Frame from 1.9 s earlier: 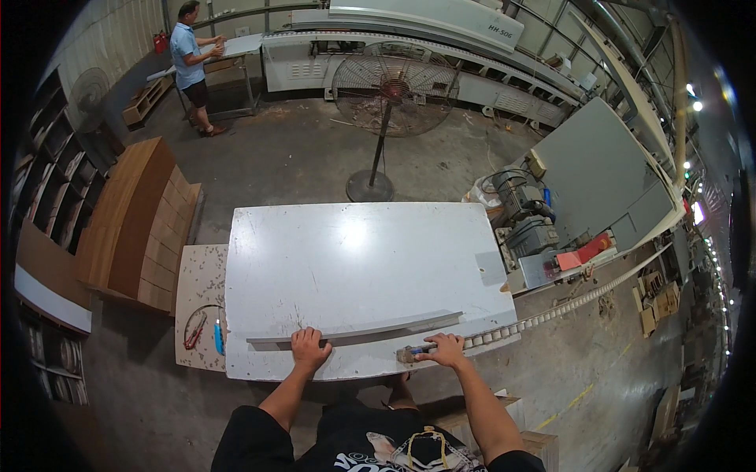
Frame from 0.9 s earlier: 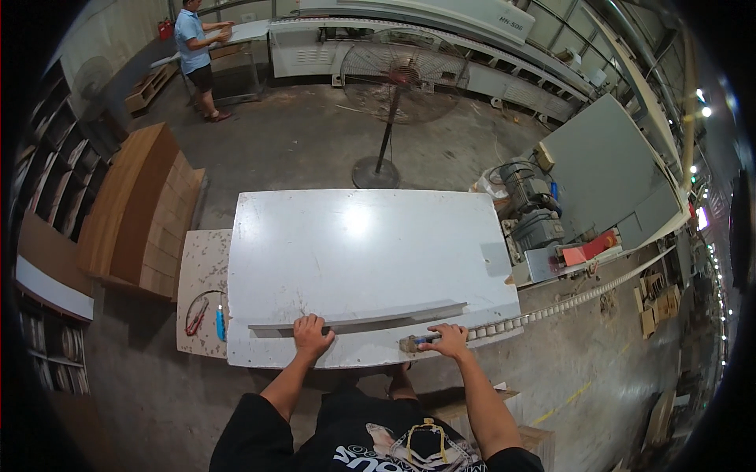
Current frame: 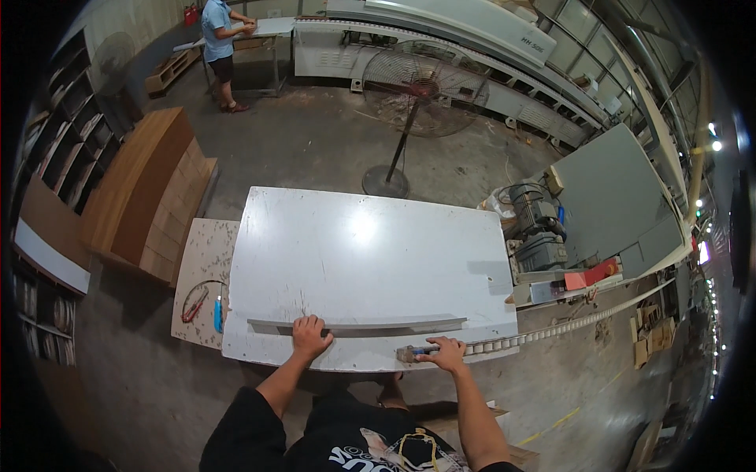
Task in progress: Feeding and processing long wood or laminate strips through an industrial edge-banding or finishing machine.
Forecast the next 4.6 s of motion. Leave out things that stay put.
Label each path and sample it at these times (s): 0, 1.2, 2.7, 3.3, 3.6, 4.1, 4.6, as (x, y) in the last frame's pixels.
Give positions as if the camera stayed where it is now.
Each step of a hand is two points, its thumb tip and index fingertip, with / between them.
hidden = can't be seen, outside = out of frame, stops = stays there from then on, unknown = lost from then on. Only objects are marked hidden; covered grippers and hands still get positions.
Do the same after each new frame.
right hand: (416, 360)/(429, 341) (415, 358)/(428, 340) (416, 355)/(431, 336) (416, 356)/(434, 334) (415, 359)/(440, 328) (410, 358)/(435, 326) (406, 355)/(429, 326)

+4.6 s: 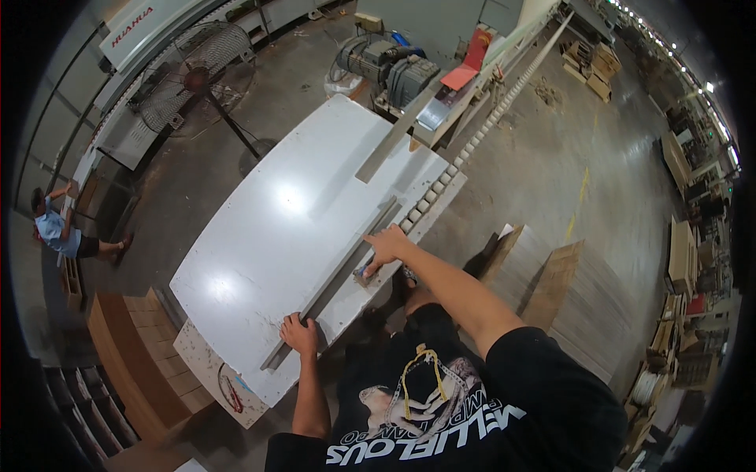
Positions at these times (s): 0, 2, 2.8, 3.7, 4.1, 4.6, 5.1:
long grey laminate strip: (402, 127) (343, 237) (329, 286) (333, 283) (334, 285) (329, 287) (336, 283)
left hand: (309, 320)/(298, 315) (281, 305)/(275, 311) (274, 351)/(272, 348) (269, 360)/(261, 362) (268, 361)/(261, 365) (271, 361)/(260, 368) (272, 347)/(257, 351)
right hand: (368, 279)/(367, 236) (358, 273)/(363, 238) (365, 255)/(373, 226) (391, 212)/(402, 200) (391, 212)/(400, 195) (390, 210)/(399, 193) (389, 206)/(393, 197)

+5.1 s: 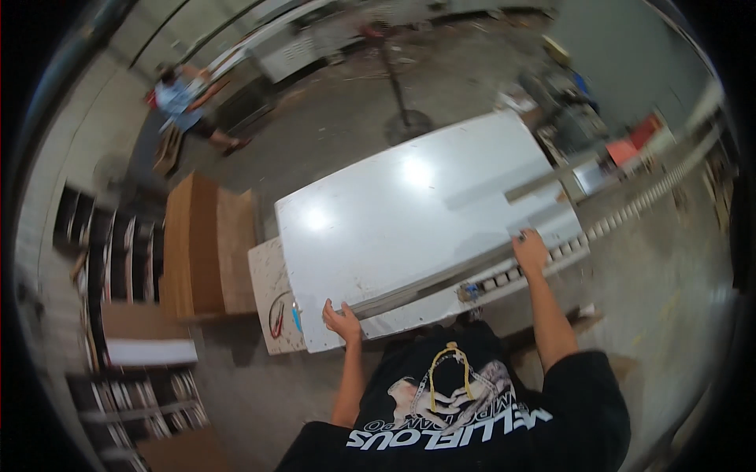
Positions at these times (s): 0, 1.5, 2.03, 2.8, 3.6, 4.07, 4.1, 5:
long grey laminate strip: (555, 176) (537, 193) (436, 238) (435, 249) (433, 273) (432, 275) (433, 274) (423, 277)
left hand: (345, 303)/(329, 299) (425, 258)/(424, 237) (351, 284)/(353, 277) (372, 277)/(375, 266) (366, 314)/(358, 293) (361, 313)/(357, 294) (362, 312)/(357, 294) (323, 305)/(315, 309)

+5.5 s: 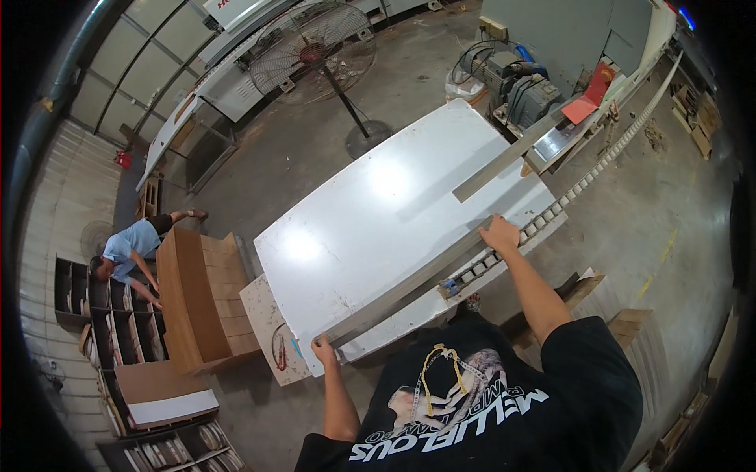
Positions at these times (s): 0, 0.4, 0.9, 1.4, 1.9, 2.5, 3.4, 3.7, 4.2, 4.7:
long grey laminate strip: (410, 284) (412, 283) (435, 263) (419, 275) (419, 275) (419, 275) hidden hidden hidden hidden
long grey laminate strip: (508, 157) (508, 157) (508, 158) (485, 168) (411, 248) (406, 259) (410, 279) (408, 280) stops
left hand: (323, 332)/(315, 337) (345, 302)/(326, 302) (463, 214)/(445, 191) (416, 241)/(408, 225) (329, 315)/(325, 301) (343, 313)/(338, 309) (373, 319)/(358, 304) (338, 341)/(319, 326) (333, 334)/(312, 330) (329, 332)/(316, 333)
right hand: (481, 230)/(497, 217) (481, 227)/(495, 212) (479, 226)/(489, 214) (474, 228)/(480, 221) (485, 227)/(488, 218) (489, 224)/(500, 209) stops

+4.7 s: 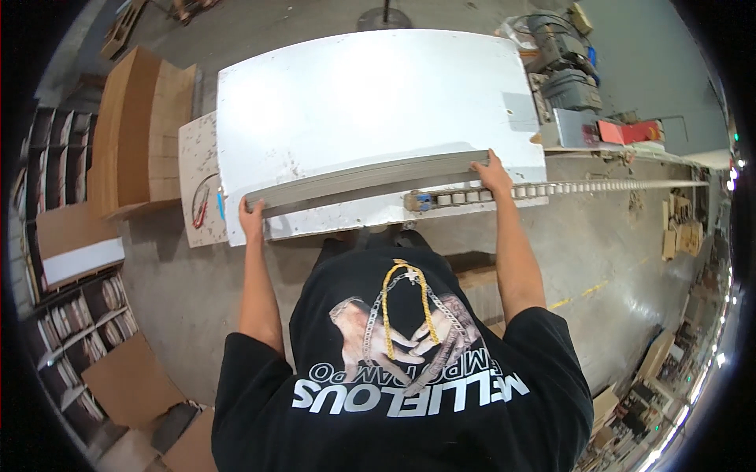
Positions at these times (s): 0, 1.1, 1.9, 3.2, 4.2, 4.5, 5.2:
long grey laminate strip: (370, 176) (386, 174) (422, 176) (422, 176) (407, 178) (404, 176) hidden
long grey laminate strip: hidden (593, 132) (593, 132) (503, 138) (421, 171) (415, 168) (409, 171)
left hand: (261, 199)/(246, 196) (259, 211)/(241, 212) (400, 158)/(394, 142) (330, 147)/(333, 135) (304, 185)/(294, 168) (317, 191)/(306, 166) (305, 186)/(296, 169)
right hand: (473, 164)/(492, 151) (475, 163)/(488, 159) (464, 160)/(466, 162) (461, 163)/(464, 156) (468, 160)/(491, 149) (474, 152)/(490, 146) (467, 157)/(485, 148)

